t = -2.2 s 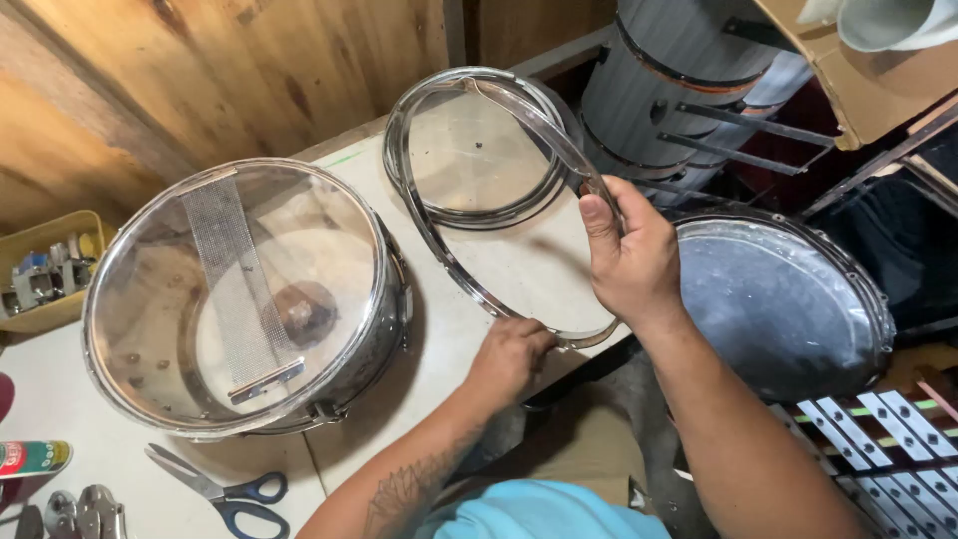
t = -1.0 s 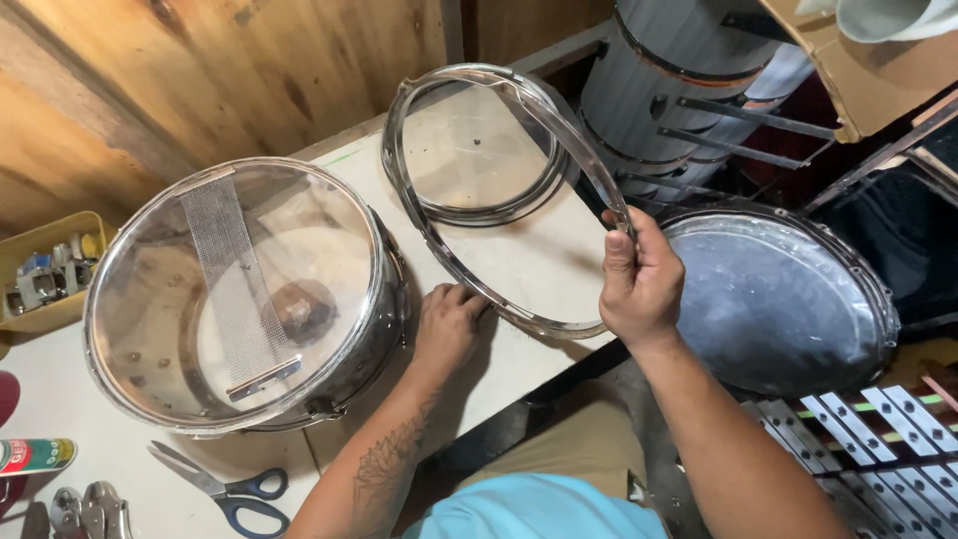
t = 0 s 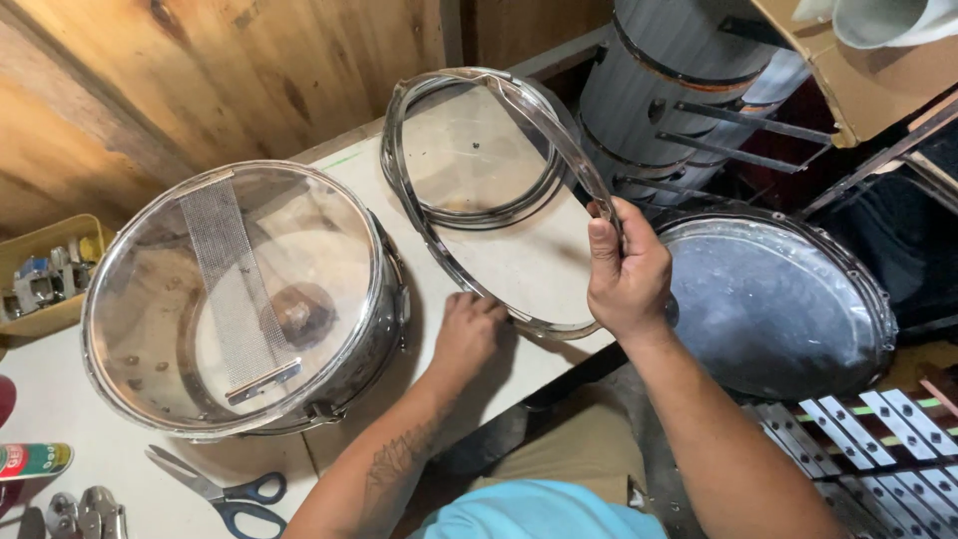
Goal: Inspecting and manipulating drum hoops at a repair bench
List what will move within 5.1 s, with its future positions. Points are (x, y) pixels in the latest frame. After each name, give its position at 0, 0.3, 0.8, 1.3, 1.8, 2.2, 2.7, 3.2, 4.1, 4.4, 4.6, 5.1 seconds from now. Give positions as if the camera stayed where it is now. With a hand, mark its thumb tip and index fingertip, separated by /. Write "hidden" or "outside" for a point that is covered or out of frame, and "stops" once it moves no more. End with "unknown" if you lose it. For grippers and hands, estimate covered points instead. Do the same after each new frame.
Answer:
chrome drum hoop: (506, 204) (502, 205) (479, 213) (500, 212) (527, 199) (531, 199) (526, 198) (522, 198) (510, 203) stops
small black scraping tool: hidden hidden (476, 299) (506, 311) hidden hidden hidden hidden hidden hidden hidden hidden
left hand: (496, 324)/(503, 319) (486, 318)/(491, 313) (473, 318)/(478, 298) (501, 322)/(510, 309) (540, 331)/(545, 320) (536, 339)/(543, 319) (534, 332)/(536, 322) (536, 341)/(538, 329) (533, 338)/(531, 331) (531, 340)/(534, 327) (537, 343)/(537, 335) (509, 329)/(517, 314)
right hand: (602, 223)/(596, 208) (596, 223)/(591, 207) (544, 278)/(552, 246) (576, 240)/(578, 219) (615, 221)/(609, 207) (618, 227)/(616, 212) (610, 228)/(608, 214) (607, 225)/(604, 212) (592, 226)/(593, 211) (590, 224)/(590, 211) (597, 223)/(594, 211) (597, 228)/(595, 214)

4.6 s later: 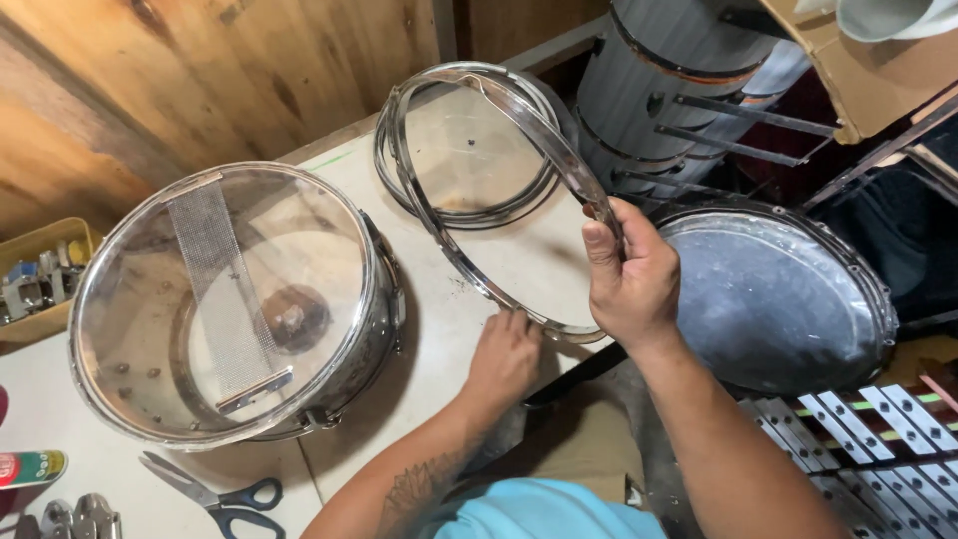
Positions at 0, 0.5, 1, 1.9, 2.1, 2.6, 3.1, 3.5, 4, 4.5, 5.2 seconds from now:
chrome drum hoop: (506, 204) (507, 204) (509, 207) (498, 211) (495, 204) (494, 203) (486, 207) (490, 202) (498, 199) (489, 204) (480, 206)
left hand: (535, 344)/(535, 335) (506, 330)/(514, 315) (514, 334)/(523, 323) (495, 331)/(508, 323) (480, 323)/(491, 312) (486, 321)/(498, 317) (503, 319)/(510, 320) (487, 323)/(493, 321) (502, 311)/(509, 309) (499, 313)/(506, 309) (517, 323)/(526, 317)
right hand: (594, 226)/(592, 213) (594, 232)/(593, 217) (598, 231)/(596, 217) (573, 219)/(575, 203) (566, 205)/(569, 191) (560, 195)/(564, 179) (549, 206)/(552, 189) (552, 204)/(557, 188) (564, 188)/(567, 177) (552, 195)/(556, 182) (543, 200)/(547, 187)

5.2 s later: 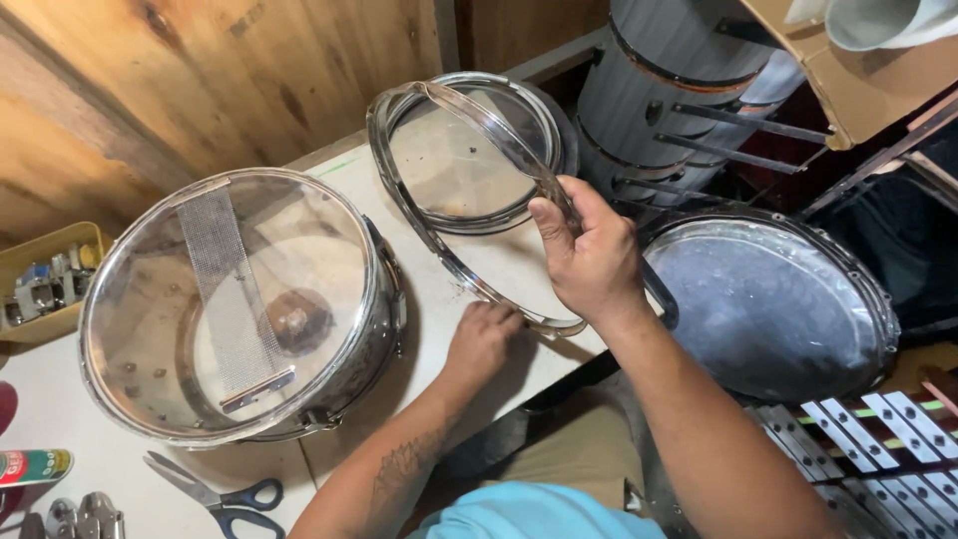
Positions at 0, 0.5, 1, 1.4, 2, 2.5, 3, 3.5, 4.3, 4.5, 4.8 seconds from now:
chrome drum hoop: (479, 208) (486, 204) (487, 206) (483, 205) (485, 204) (485, 202) (496, 197) (497, 195) (508, 194) stops
left hand: (517, 326)/(526, 320) (505, 316)/(514, 311) (517, 332)/(523, 324) (501, 315)/(505, 310) (521, 324)/(516, 324) (509, 307)/(501, 300) (505, 312)/(507, 310) (502, 309)/(504, 305) (539, 330)/(543, 330) (523, 326)/(529, 324) (500, 319)/(509, 308)
right hand: (540, 202)/(544, 189) (548, 199)/(549, 187) (548, 202)/(554, 189) (541, 201)/(548, 187) (546, 200)/(550, 188) (544, 199)/(547, 188) (557, 191)/(560, 181) (561, 187)/(562, 178) (589, 188)/(583, 182) stops

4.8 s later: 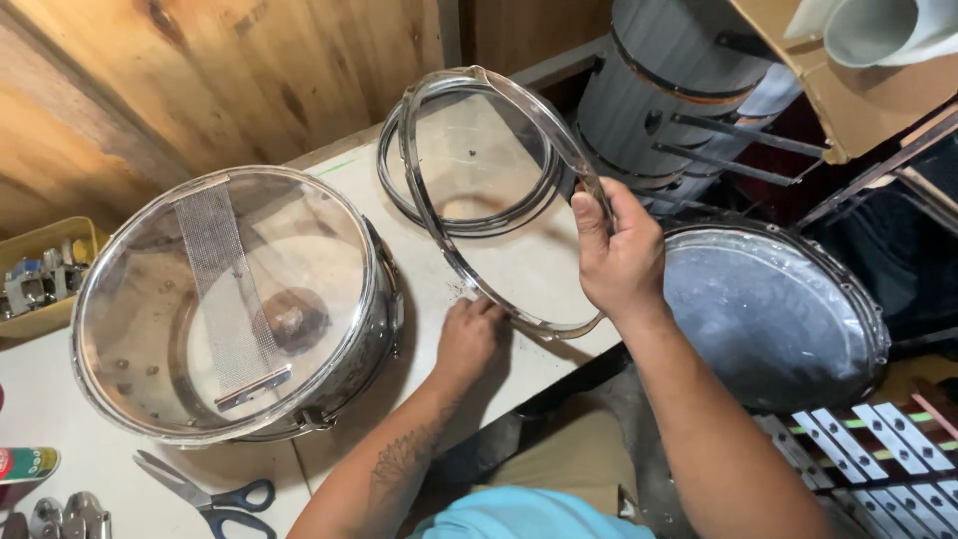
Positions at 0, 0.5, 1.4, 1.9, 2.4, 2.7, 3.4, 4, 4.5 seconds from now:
chrome drum hoop: (506, 202) (539, 209) (550, 232) (484, 296) (493, 267) (494, 254) (475, 260) (490, 227) (490, 226)
snare drum with clear head: (232, 305) (232, 305) (232, 305) (232, 305) (213, 315) (175, 320) (162, 315) stops
small black scraping tool: hidden (472, 305) (449, 315) (443, 330) (414, 321) (380, 326) (426, 327) hidden hidden
left hand: (497, 324)/(506, 313) (480, 313)/(480, 301) (458, 324)/(455, 313) (448, 335)/(445, 324) (419, 330)/(415, 321) (384, 336)/(378, 328) (435, 337)/(433, 326) (501, 353)/(508, 347) (500, 353)/(512, 347)
right hand: (584, 198)/(581, 190) (645, 220)/(627, 218) (622, 327)/(636, 317) (564, 389)/(572, 343) (560, 347)/(579, 321) (576, 323)/(595, 302) (579, 256)/(575, 232) (601, 248)/(607, 212) (596, 248)/(603, 210)

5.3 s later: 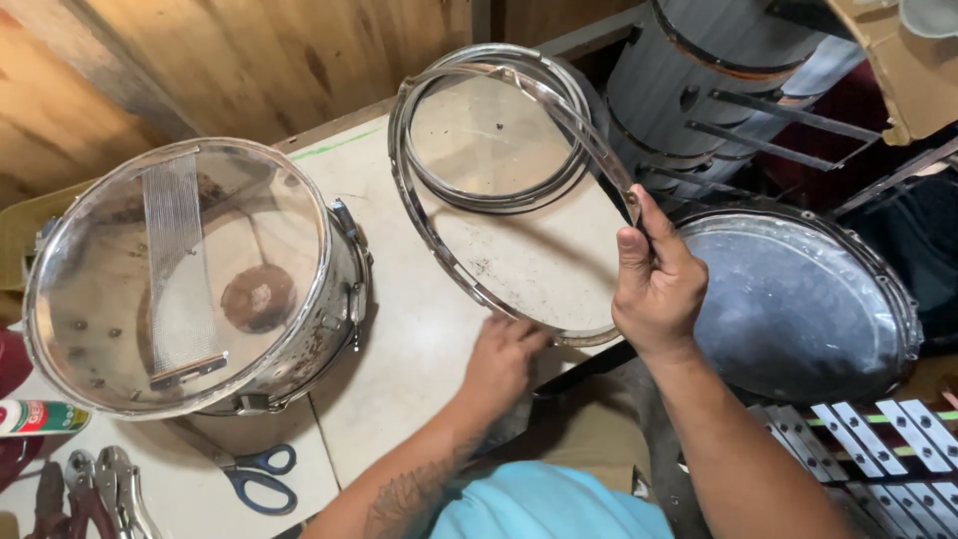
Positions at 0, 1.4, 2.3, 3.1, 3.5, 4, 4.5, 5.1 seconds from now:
chrome drum hoop: (518, 204) (496, 209) (491, 203) (486, 207) (481, 208) (477, 204) stops
left hand: (537, 345)/(549, 342) (495, 316)/(502, 313) (483, 312)/(487, 313) (501, 331)/(506, 334) (516, 333)/(520, 335) (513, 332)/(513, 331) (533, 341)/(539, 338) (501, 327)/(504, 324)
right hand: (631, 232)/(638, 195) (605, 235)/(613, 195) (599, 229)/(607, 189) (594, 229)/(602, 189) (588, 223)/(593, 185) (582, 221)/(589, 183) (578, 220)/(584, 182) (569, 219)/(576, 181)

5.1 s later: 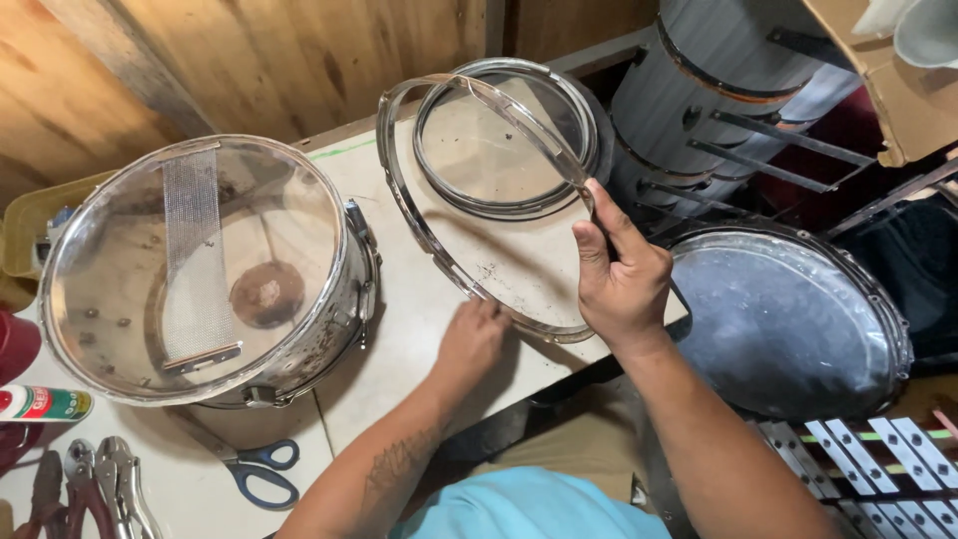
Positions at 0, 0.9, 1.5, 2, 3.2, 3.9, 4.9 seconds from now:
chrome drum hoop: (493, 207) (483, 207) (485, 202) (488, 201) (521, 216) (507, 205) (501, 206)
left hand: (508, 331)/(511, 328) (490, 322)/(491, 323) (519, 331)/(525, 331) (481, 312)/(478, 312) (487, 303)/(483, 293) (509, 337)/(519, 331) (505, 337)/(517, 333)
right hand: (587, 223)/(594, 187) (566, 217)/(575, 178) (571, 215)/(579, 177) (578, 216)/(587, 181) (610, 198)/(622, 163) (623, 218)/(612, 182) (607, 209)/(600, 178)

